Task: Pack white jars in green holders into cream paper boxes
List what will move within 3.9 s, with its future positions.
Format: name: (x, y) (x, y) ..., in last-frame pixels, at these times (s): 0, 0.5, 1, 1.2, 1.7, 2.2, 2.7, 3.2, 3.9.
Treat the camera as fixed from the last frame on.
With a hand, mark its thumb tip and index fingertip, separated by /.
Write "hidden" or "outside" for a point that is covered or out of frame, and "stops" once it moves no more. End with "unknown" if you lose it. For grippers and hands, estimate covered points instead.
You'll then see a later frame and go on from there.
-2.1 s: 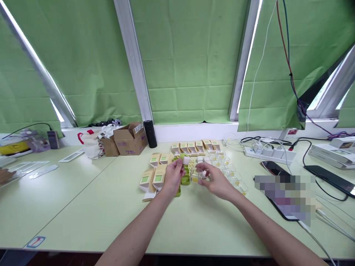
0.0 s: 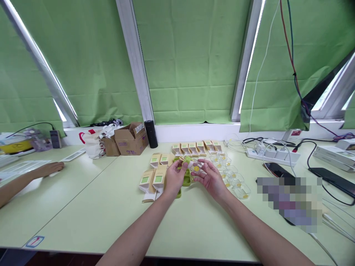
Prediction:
green lid with white jar insert: (189, 160) (191, 165) (191, 167) (191, 169) (193, 167) (196, 166) (197, 163) (199, 163) (197, 167)
left hand: (189, 162)/(187, 162) (192, 164)/(190, 162) (194, 167)/(191, 161) (196, 169)/(192, 162) (196, 168)/(192, 161) (196, 171)/(193, 162) (195, 168)/(191, 159) (195, 169)/(193, 161) (199, 174)/(193, 160)
right hand: (203, 164)/(200, 162) (199, 170)/(199, 164) (195, 173)/(196, 162) (194, 176)/(195, 164) (194, 173)/(197, 163) (197, 170)/(198, 163) (204, 164)/(200, 159) (206, 163)/(202, 160) (197, 172)/(203, 157)

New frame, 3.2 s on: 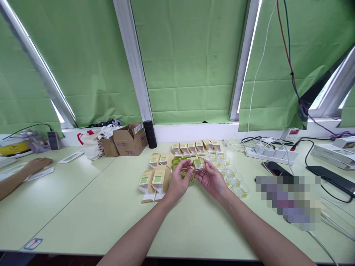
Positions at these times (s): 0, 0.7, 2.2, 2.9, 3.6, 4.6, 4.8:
green lid with white jar insert: (197, 163) (195, 167) (199, 187) stops
clear plastic cup: (199, 167) (197, 169) (199, 192) stops
cream paper box: (175, 149) (175, 149) (175, 149) (175, 148) (176, 136) (201, 158) (196, 166)
left hand: (193, 168)/(191, 161) (198, 174)/(191, 160) (189, 172)/(188, 166) (178, 158)/(177, 155) (176, 146)/(174, 142) (195, 167)/(193, 153) (188, 168)/(190, 158)
right hand: (204, 163)/(201, 159) (195, 172)/(202, 157) (210, 162)/(209, 157) (206, 165)/(204, 160) (206, 164)/(204, 159) (203, 168)/(203, 156) (205, 170)/(203, 154)

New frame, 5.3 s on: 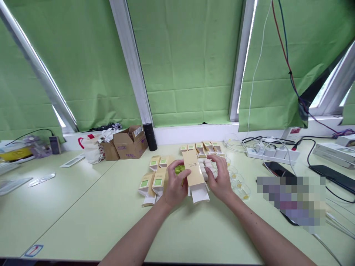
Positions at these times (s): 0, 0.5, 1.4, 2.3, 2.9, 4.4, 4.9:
cream paper box: (195, 174) (184, 163) (191, 165) (196, 167) stops
left hand: (185, 174)/(191, 172) (189, 172)/(182, 159) (187, 164)/(184, 159) (194, 175)/(193, 163) (193, 173)/(192, 163) (195, 176)/(191, 160) (193, 174)/(189, 163)
right hand: (208, 167)/(207, 158) (207, 169)/(206, 159) (203, 170)/(195, 166) (204, 173)/(200, 164) (203, 175)/(199, 165) (203, 172)/(198, 163) (201, 177)/(197, 165)

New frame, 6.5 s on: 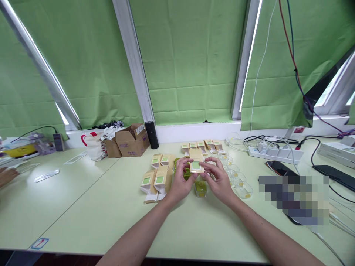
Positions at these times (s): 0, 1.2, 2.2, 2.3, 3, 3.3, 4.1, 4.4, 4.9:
green lid with white jar insert: (201, 186) (201, 186) (201, 186) (201, 186) (209, 186) (211, 187) stops
clear plastic cup: (201, 193) (201, 193) (201, 193) (201, 193) (209, 193) stops
cream paper box: (196, 163) (196, 164) (189, 161) (189, 160) (195, 172) (198, 185) (199, 191) stops
left hand: (197, 172)/(194, 161) (197, 171)/(193, 162) (194, 168)/(185, 158) (195, 167)/(186, 158) (193, 178)/(189, 164) (195, 192)/(194, 176) (195, 189)/(197, 188) (193, 179)/(198, 174) (191, 180)/(195, 168)
right hand: (203, 172)/(200, 165) (202, 172)/(199, 166) (203, 178)/(196, 166) (204, 178)/(196, 166) (213, 193)/(209, 187) stops

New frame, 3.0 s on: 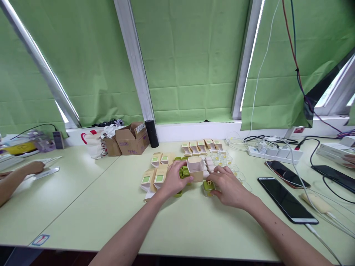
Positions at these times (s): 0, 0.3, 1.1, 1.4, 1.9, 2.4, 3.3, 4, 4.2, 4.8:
green lid with white jar insert: (209, 185) (210, 186) (211, 186) (211, 186) (211, 186) (213, 168) (203, 173) (200, 180) (199, 181) (199, 185)
clear plastic cup: (209, 192) (210, 193) (210, 193) (211, 193) (211, 193) (210, 172) (200, 177) (198, 185) hidden hidden
cream paper box: (195, 171) (198, 184) (199, 190) stops
left hand: (193, 177)/(189, 163) (195, 191)/(194, 175) (195, 188)/(197, 187) (193, 178)/(198, 173) (191, 179)/(195, 167) (188, 182)/(194, 167) stops
right hand: (213, 191)/(209, 186) (213, 192)/(211, 185) (214, 193)/(210, 185) (214, 193)/(210, 184) (214, 193)/(210, 185) (215, 172)/(214, 163) (207, 178)/(201, 170) (204, 187)/(201, 181) (203, 182)/(202, 183) (201, 180)/(199, 184)

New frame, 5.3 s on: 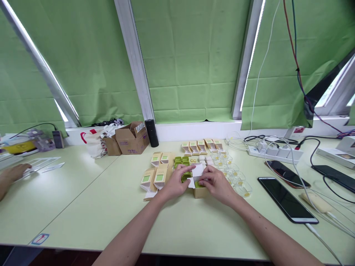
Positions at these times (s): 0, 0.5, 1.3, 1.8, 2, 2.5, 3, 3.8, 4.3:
left hand: (189, 181)/(196, 167) (188, 179)/(196, 166) (195, 176)/(195, 168) (196, 180)/(194, 169) (196, 179)/(194, 169) (196, 179)/(194, 169) (196, 179)/(193, 170) (195, 179)/(197, 175) (193, 181)/(196, 177)
right hand: (201, 180)/(199, 185) (214, 171)/(208, 169) (209, 174)/(207, 167) (205, 176)/(204, 167) (204, 177)/(203, 168) (203, 178)/(203, 167) (203, 178)/(203, 166) (205, 180)/(203, 173) (206, 179)/(206, 180)

